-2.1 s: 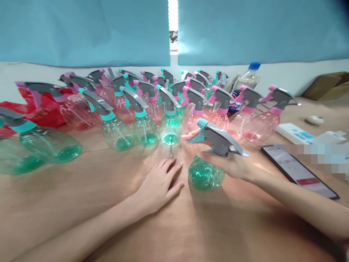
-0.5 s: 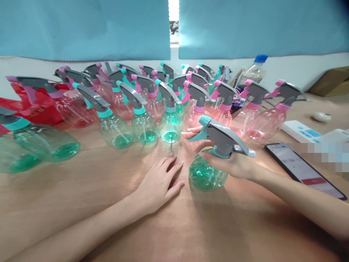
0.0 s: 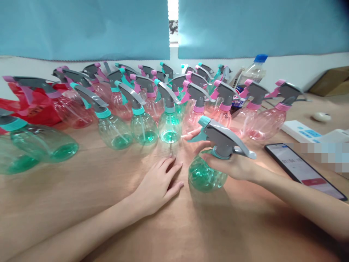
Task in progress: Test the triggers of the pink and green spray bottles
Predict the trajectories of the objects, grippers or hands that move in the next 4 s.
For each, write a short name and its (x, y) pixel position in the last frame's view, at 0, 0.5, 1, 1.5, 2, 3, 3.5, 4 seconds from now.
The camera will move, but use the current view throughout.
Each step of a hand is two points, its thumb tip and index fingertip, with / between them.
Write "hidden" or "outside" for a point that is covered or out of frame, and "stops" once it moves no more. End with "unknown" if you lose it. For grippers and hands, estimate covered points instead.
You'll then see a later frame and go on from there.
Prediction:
right hand: (205, 157)/(185, 139) (208, 157)/(203, 157) (207, 156)/(196, 150) (204, 157)/(187, 129) (204, 156)/(188, 129) (205, 158)/(189, 126) (208, 158)/(189, 141) (210, 157)/(203, 152)

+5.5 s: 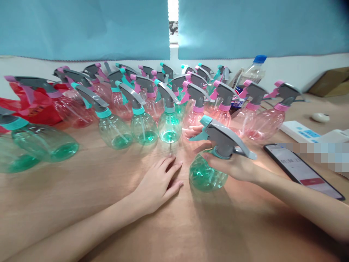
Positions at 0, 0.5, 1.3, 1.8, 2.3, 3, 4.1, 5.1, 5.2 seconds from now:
green spray bottle with grey trigger head: (212, 162) (212, 162) (214, 163) (214, 162) (211, 162) (164, 173) (68, 147) (74, 135) (74, 135)
right hand: (202, 156)/(190, 128) (205, 156)/(190, 133) (209, 155)/(205, 149) (202, 153)/(188, 134) (204, 152)/(191, 132) (146, 171)/(135, 145) (42, 144)/(59, 133) (91, 136)/(94, 123) (101, 133)/(107, 124)

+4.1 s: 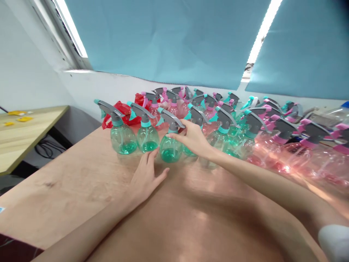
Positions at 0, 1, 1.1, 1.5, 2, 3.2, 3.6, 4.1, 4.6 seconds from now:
green spray bottle with grey trigger head: (171, 140) (172, 131) stops
green spray bottle with grey trigger head: (192, 132) (192, 132) (192, 132) (192, 132) (192, 135) (308, 209) (315, 201) (322, 193) (333, 191)
left hand: (166, 168)/(160, 148) (169, 172)/(167, 155) (169, 172)/(167, 155) (169, 171)/(169, 158) (169, 170)/(170, 160) (308, 245)/(284, 189) (311, 235)/(297, 186) (272, 220)/(272, 185) (268, 215)/(263, 187)
right hand: (167, 135)/(172, 129) (197, 137)/(200, 128) (205, 137)/(208, 130) (191, 136)/(199, 130) (187, 135)/(193, 132) (324, 212)/(315, 183) (311, 186)/(299, 172) (316, 181)/(331, 189) (323, 177)/(307, 166)

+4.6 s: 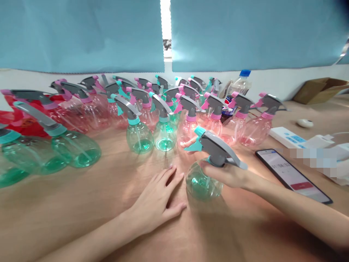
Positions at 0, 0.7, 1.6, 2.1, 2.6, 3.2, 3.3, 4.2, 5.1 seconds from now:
right hand: (200, 161)/(186, 154) (201, 163)/(182, 142) (202, 162)/(184, 144) unknown

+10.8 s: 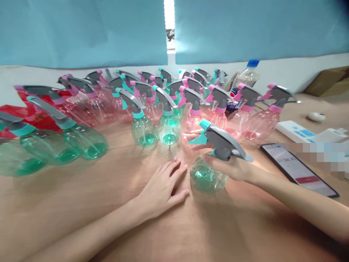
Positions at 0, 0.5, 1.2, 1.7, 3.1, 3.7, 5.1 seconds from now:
green spray bottle with grey trigger head: (212, 164) (194, 169) (110, 167) (109, 143) (112, 132) stops
green spray bottle with grey trigger head: (143, 126) (143, 126) (143, 126) (143, 126) (149, 152) (200, 170) (210, 168)
left hand: (187, 192)/(188, 168) (184, 197)/(180, 164) (126, 177)/(111, 155) (118, 151)/(104, 135) (141, 181)/(129, 151) (205, 200)/(195, 160) (176, 183)/(174, 165)
right hand: (203, 156)/(186, 132) (184, 160)/(165, 139) (85, 164)/(77, 137) (133, 128)/(139, 119) (137, 164)/(152, 143) (199, 185)/(194, 152) (205, 159)/(202, 157)

